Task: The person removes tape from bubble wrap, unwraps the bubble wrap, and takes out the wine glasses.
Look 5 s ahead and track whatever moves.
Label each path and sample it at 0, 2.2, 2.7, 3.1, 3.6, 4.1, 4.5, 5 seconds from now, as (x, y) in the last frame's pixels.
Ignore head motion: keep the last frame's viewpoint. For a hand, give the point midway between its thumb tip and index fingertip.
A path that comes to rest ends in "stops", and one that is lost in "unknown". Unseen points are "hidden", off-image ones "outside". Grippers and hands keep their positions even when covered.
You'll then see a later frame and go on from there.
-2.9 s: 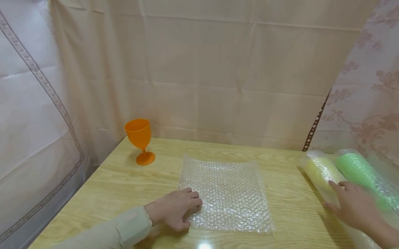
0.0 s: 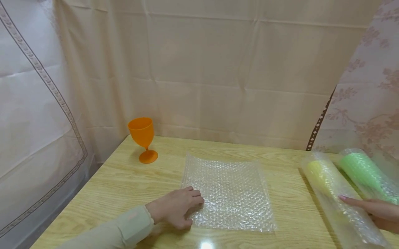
yellow plastic wine glass: (327, 184) hidden hidden hidden (231, 176) (224, 174) stops
clear bubble wrap sheet: (340, 201) hidden hidden hidden (237, 192) (227, 192) stops
left hand: (198, 214) (198, 214) (197, 213) (196, 214) (195, 214) (197, 210) (202, 200) (219, 181)

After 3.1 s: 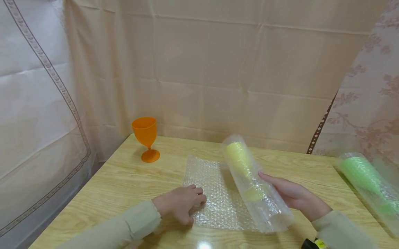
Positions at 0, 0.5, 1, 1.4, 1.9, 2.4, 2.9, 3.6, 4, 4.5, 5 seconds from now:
yellow plastic wine glass: hidden (233, 176) (226, 175) (226, 175) (225, 175) (224, 173) (227, 175) stops
clear bubble wrap sheet: hidden (238, 192) (229, 192) (229, 193) (229, 192) (230, 189) (233, 192) (233, 193) (230, 192) (230, 192) (239, 194)
left hand: (198, 213) (197, 213) (199, 210) (204, 199) (221, 182) (222, 182) (227, 182) (226, 182) (218, 179) (221, 180) (223, 183)

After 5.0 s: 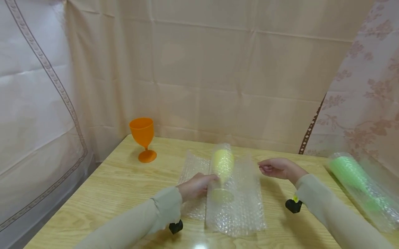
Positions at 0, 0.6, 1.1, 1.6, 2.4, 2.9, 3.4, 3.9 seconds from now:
clear bubble wrap sheet: (233, 192) (232, 193) (229, 193) (222, 193) stops
left hand: (217, 181) (218, 168) (221, 187) (194, 196) (187, 198) (209, 173) (225, 156) (231, 156)
right hand: (259, 165) (254, 172) (239, 197) (244, 209) (250, 212) stops

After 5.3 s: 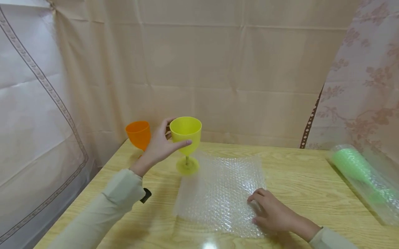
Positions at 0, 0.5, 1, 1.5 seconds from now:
yellow plastic wine glass: (186, 143) (168, 141) stops
left hand: (185, 130) (167, 131) (165, 135) (170, 159)
right hand: (249, 212) (249, 212) (250, 211) (256, 202)

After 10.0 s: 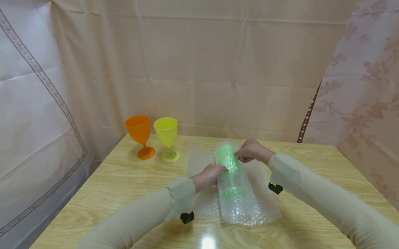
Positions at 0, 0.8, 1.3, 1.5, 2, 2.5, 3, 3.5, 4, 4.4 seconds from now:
green plastic wine glass: (229, 169) (225, 169) (224, 169) stops
clear bubble wrap sheet: (235, 185) (228, 183) (239, 184) (238, 184) (233, 184) (223, 186) stops
left hand: (225, 170) (220, 166) (218, 167) (216, 163) (231, 176) (196, 177) (188, 183) (201, 165) (212, 152) (217, 150)
right hand: (236, 157) (239, 155) (259, 161) (256, 164) (238, 187) (244, 195) (246, 200) stops

